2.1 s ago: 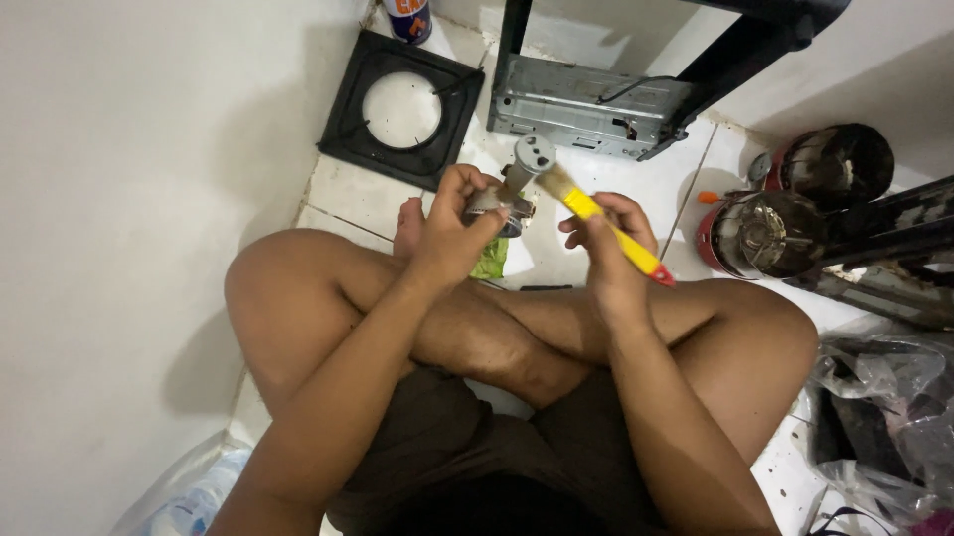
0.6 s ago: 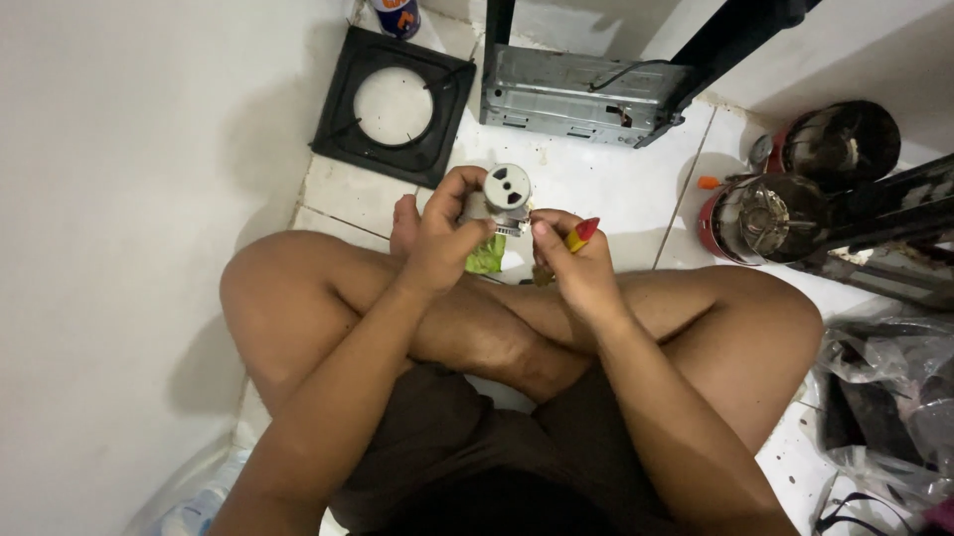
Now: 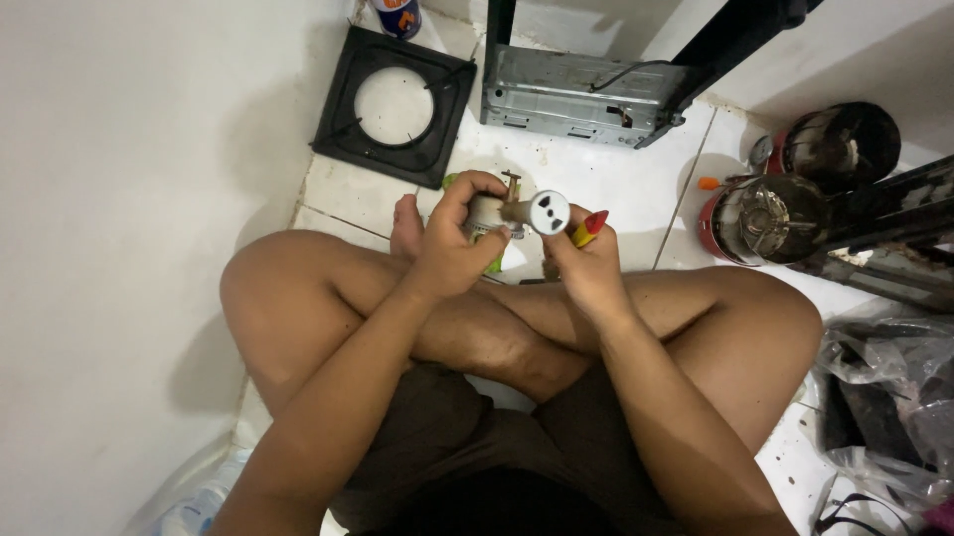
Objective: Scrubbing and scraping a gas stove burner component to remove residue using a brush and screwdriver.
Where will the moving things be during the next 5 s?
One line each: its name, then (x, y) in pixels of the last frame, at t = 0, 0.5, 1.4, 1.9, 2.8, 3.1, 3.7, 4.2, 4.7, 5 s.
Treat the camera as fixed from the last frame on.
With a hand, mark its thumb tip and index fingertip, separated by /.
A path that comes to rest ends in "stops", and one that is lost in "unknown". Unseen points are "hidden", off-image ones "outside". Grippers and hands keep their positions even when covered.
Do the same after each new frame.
metal stove burner with tube: (514, 213) (532, 224) (544, 224) (545, 220) (514, 209) (500, 199) (498, 196) (520, 193) (527, 210) (521, 211)
yellow brush with red tip: (578, 240) (596, 229) (591, 228) (591, 234) (574, 221) (580, 229) (588, 226) (592, 214) (610, 212) (607, 214)
left hand: (506, 233)/(504, 197) (518, 237)/(513, 204) (537, 240)/(531, 202) (542, 243)/(516, 186) (501, 221)/(484, 156) (509, 208)/(466, 140) (480, 208)/(464, 141) (510, 216)/(488, 142) (523, 240)/(515, 162) (516, 242)/(513, 168)
right hand: (543, 223)/(538, 224) (546, 228)/(547, 219) (537, 233)/(551, 191) (548, 237)/(558, 193) (527, 246)/(539, 201) (539, 237)/(554, 186) (571, 222)/(560, 191) (580, 203)/(565, 199) (591, 202)/(573, 204) (585, 208)/(569, 206)

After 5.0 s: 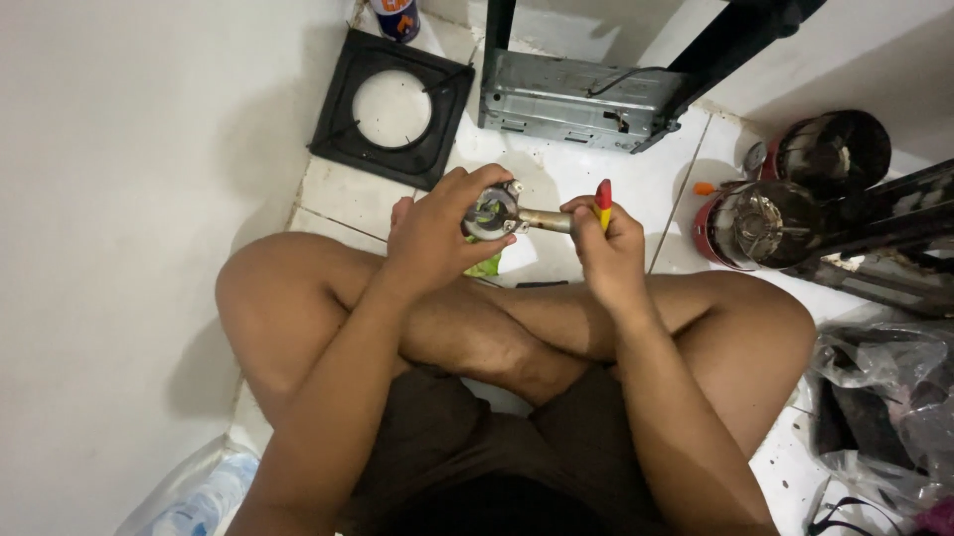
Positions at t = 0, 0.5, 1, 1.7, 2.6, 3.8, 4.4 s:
metal stove burner with tube: (517, 216) (523, 204) (520, 203) (525, 200) (524, 187) (529, 174) (531, 183)
left hand: (512, 246)/(509, 173) (531, 241)/(497, 152) (517, 220)/(496, 159) (527, 236)/(487, 150) (502, 209)/(462, 144) (488, 196)/(464, 140) (502, 205)/(482, 149)
right hand: (580, 212)/(565, 211) (591, 200)/(574, 201) (589, 198)/(577, 195) (595, 199)/(578, 194) (600, 193)/(572, 199) (558, 212)/(569, 190) (588, 201)/(582, 196)

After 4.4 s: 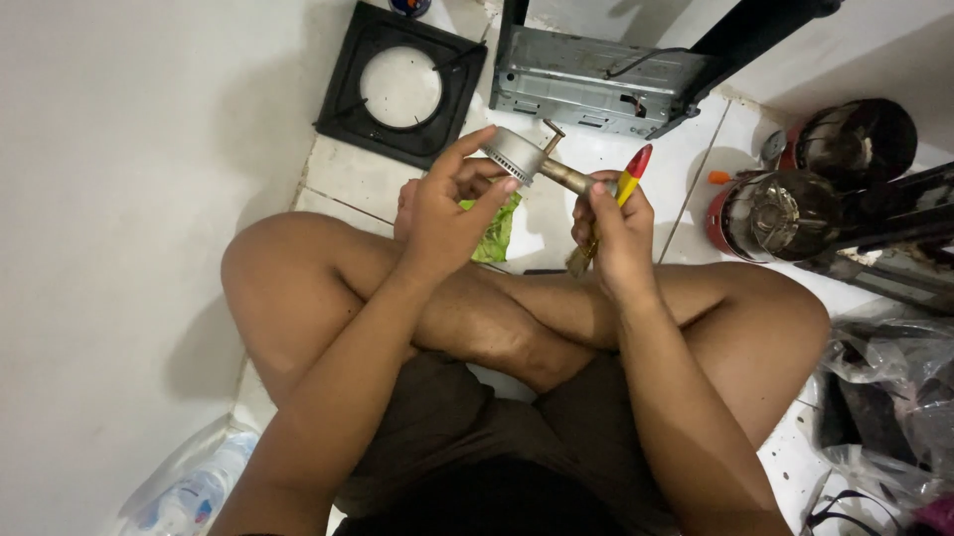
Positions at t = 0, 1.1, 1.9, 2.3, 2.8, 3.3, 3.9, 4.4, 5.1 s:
yellow brush with red tip: (616, 203) (611, 207) (611, 212) (608, 217) (610, 220) (607, 212) stops
left hand: (511, 188)/(492, 128) (524, 191)/(490, 127) (522, 192)/(477, 129) (526, 200)/(487, 130) (522, 199)/(485, 137) (515, 197)/(484, 141) (522, 206)/(500, 151) (524, 206)/(505, 153) (522, 204)/(509, 159)
right hand: (601, 185)/(594, 181) (590, 195)/(592, 179) (599, 206)/(591, 184) (610, 214)/(588, 193) (640, 198)/(596, 185) (584, 199)/(580, 187) (576, 202)/(574, 192) (563, 212)/(572, 204) (563, 211)/(581, 206)

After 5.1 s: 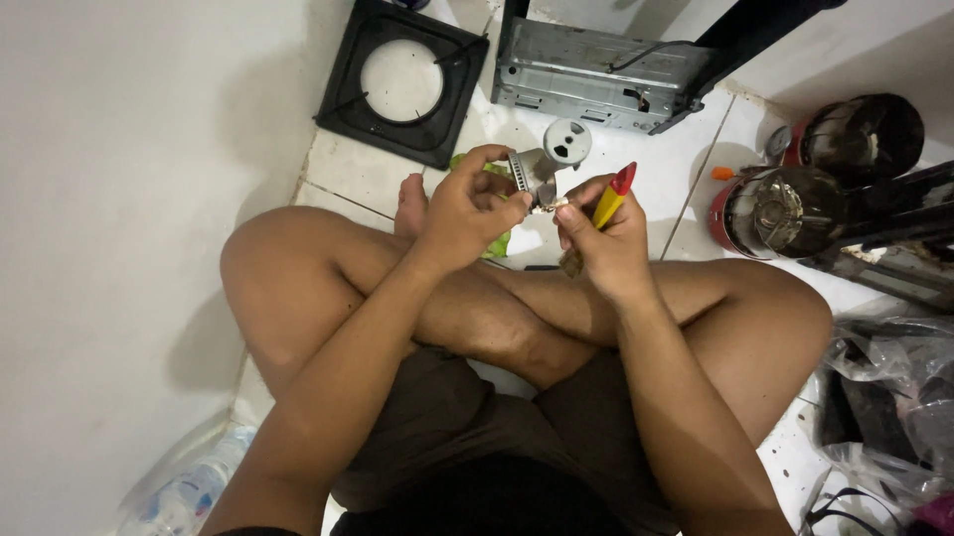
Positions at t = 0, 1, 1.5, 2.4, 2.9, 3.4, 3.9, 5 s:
metal stove burner with tube: (546, 167) (542, 161) (541, 161) (542, 160) (541, 160) (531, 154) (463, 134) (487, 153)
yellow brush with red tip: (604, 211) (611, 209) (602, 211) (608, 209) (609, 208) (613, 207) (612, 197) (568, 204)
left hand: (524, 202)/(512, 156) (524, 197)/(511, 159) (523, 197)/(507, 159) (525, 196)/(508, 159) (525, 197)/(508, 160) (517, 189)/(501, 158) (440, 137)/(497, 126) (468, 151)/(429, 170)
right hand: (566, 209)/(584, 203) (565, 207)/(584, 204) (560, 206)/(567, 182) (561, 204)/(574, 193) (562, 203)/(575, 189) (568, 198)/(586, 183) (603, 186)/(586, 160) (549, 206)/(558, 164)

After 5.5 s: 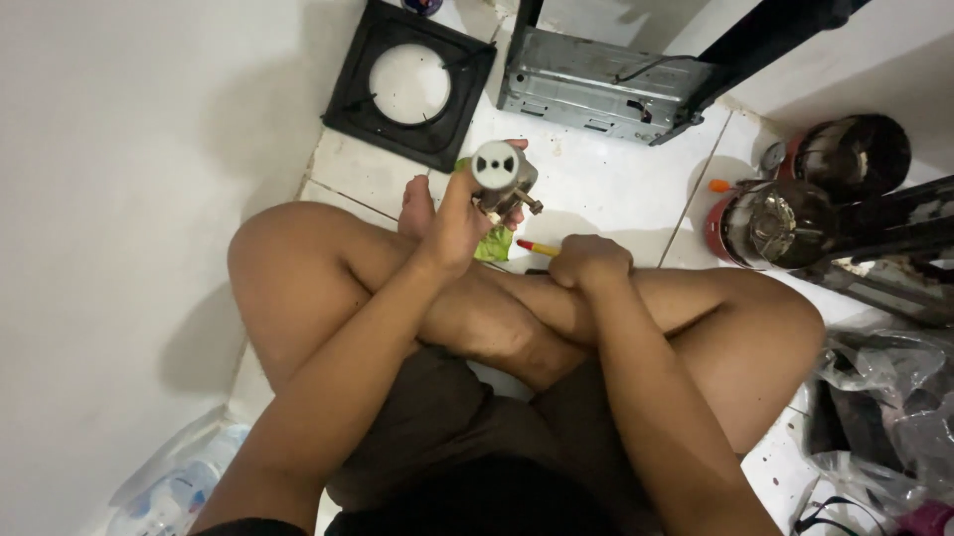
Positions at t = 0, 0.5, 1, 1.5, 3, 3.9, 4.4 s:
metal stove burner with tube: (501, 177) (510, 180) (503, 162) (480, 164) (470, 159) (466, 136) (463, 137)
yellow brush with red tip: (553, 252) (549, 255) (545, 250) (546, 242) (654, 227) (643, 217) (648, 211)
black-handled screwdriver: (538, 271) (538, 271) (544, 266) (549, 234) (605, 162) (579, 172) (585, 160)
left hand: (486, 165)/(523, 142) (488, 174)/(521, 135) (485, 158)/(526, 118) (460, 163)/(492, 122) (454, 134)/(504, 133) (434, 128)/(492, 149) (429, 126)/(504, 135)
right hand: (563, 270)/(574, 264) (544, 268)/(558, 257) (556, 258)/(563, 247) (544, 252)/(552, 239) (627, 194)/(644, 181) (599, 188)/(628, 179) (622, 177)/(642, 169)

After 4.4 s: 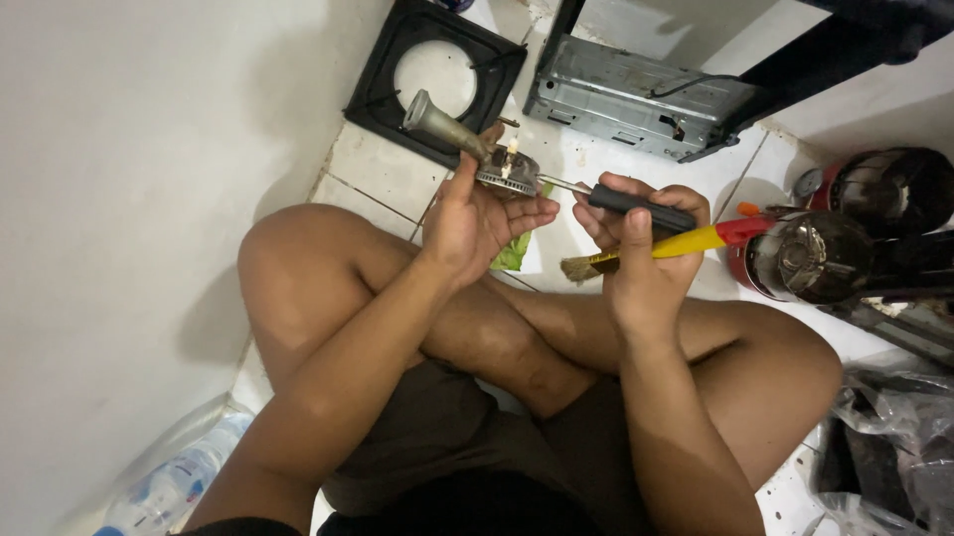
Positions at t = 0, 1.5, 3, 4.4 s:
metal stove burner with tube: (480, 150) (486, 153) (482, 148) (500, 155)
yellow brush with red tip: (671, 247) (681, 234) (671, 231) (655, 226)
black-handled screwdriver: (617, 201) (605, 204) (601, 200) (597, 211)
left hand: (446, 136)/(523, 151) (472, 148)/(509, 153) (464, 151)/(504, 144) (487, 152)/(502, 135)
right hand: (646, 209)/(668, 202) (637, 202)/(626, 197) (634, 198)/(616, 194) (619, 205)/(605, 199)

